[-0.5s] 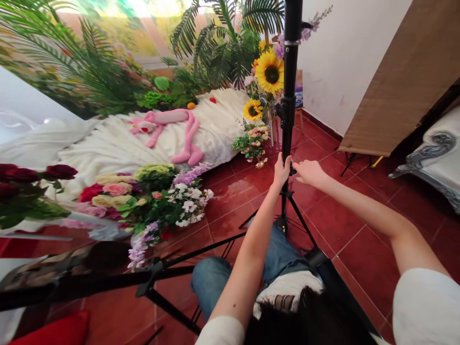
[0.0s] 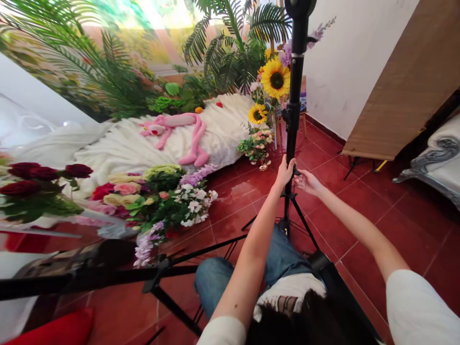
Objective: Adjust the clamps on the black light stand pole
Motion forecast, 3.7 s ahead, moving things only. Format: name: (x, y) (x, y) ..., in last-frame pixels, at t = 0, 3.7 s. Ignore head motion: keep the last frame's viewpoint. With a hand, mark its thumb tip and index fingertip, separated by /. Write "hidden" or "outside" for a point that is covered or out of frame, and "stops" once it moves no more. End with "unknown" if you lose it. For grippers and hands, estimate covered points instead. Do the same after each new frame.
right hand: (298, 169)/(296, 177) (336, 256)/(340, 258)

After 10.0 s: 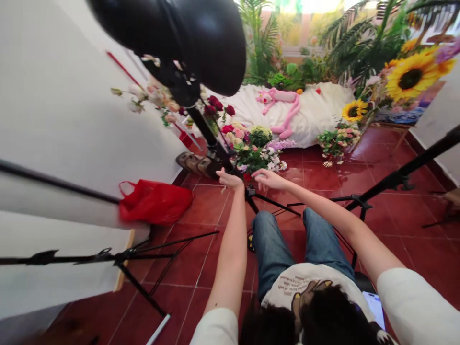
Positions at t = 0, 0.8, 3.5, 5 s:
black light stand with boxy ZHEYU studio light: (395, 178) (395, 178) (418, 162) (419, 163)
left hand: (214, 172)/(226, 165) (344, 161)/(339, 156) unknown
right hand: (254, 178)/(253, 177) (414, 189)/(396, 193) (400, 160)/(408, 145) (399, 184)/(396, 193)

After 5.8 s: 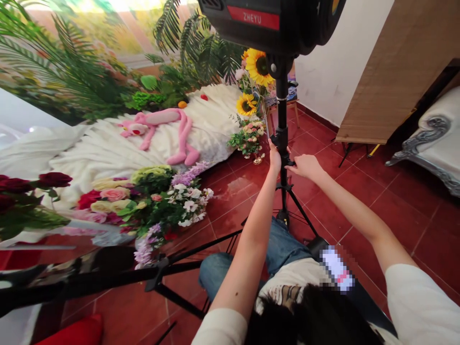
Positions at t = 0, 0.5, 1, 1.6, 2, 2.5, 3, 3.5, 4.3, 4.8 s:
black light stand with boxy ZHEYU studio light: (282, 140) (282, 138) (282, 137) (278, 169) stops
black light stand with round dome lamp: (79, 285) (79, 285) (79, 285) (79, 285) (79, 285) outside outside outside outside outside
left hand: (267, 138)/(287, 148) (270, 137)/(286, 148) (276, 149)/(284, 152) (204, 239)/(208, 240) (64, 294)/(79, 291) unknown
right hand: (287, 167)/(296, 164) (282, 166)/(288, 171) (284, 155)/(289, 174) (255, 189)/(264, 198) (202, 223)/(214, 227) (35, 274)/(69, 272) (68, 263)/(64, 265) unknown

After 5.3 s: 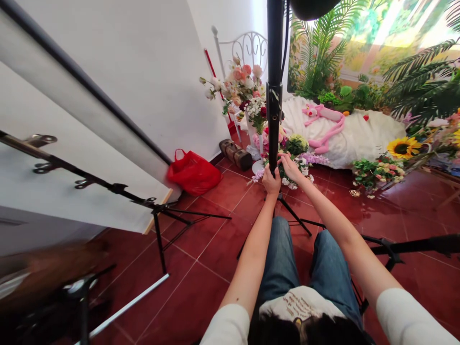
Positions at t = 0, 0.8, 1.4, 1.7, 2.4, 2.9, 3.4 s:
black light stand with round dome lamp: (274, 144) (273, 146) (273, 145) (273, 146) (275, 145) (303, 180) (303, 180)
left hand: (275, 168)/(269, 163) (275, 168)/(270, 163) (275, 167)/(270, 163) (275, 167)/(271, 163) (278, 165)/(272, 162) (294, 194)/(287, 189) (443, 235)/(436, 223)

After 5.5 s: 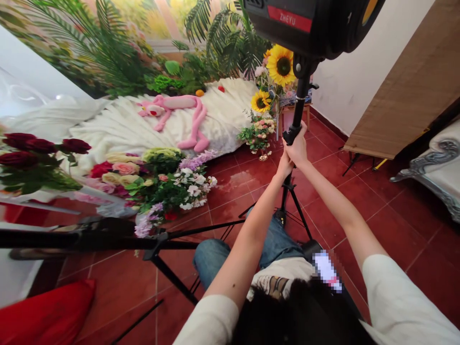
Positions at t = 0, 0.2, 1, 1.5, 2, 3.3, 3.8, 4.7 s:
black light stand with boxy ZHEYU studio light: (293, 139) (294, 136) (294, 133) (296, 136) (295, 136) (294, 135) (296, 136) (286, 162)
left hand: (296, 153)/(294, 146) (295, 150)/(294, 146) (296, 149)/(295, 148) (296, 149)/(295, 148) (296, 150)/(295, 149) (296, 150)/(295, 151) (273, 191)/(273, 193) (66, 258)/(82, 254)
right hand: (282, 136)/(294, 120) (285, 129)/(295, 111) (292, 122)/(302, 100) (297, 166)/(300, 171) (300, 160)/(299, 169) (290, 164)/(296, 166) (296, 156)/(296, 167) (141, 220)/(155, 223)

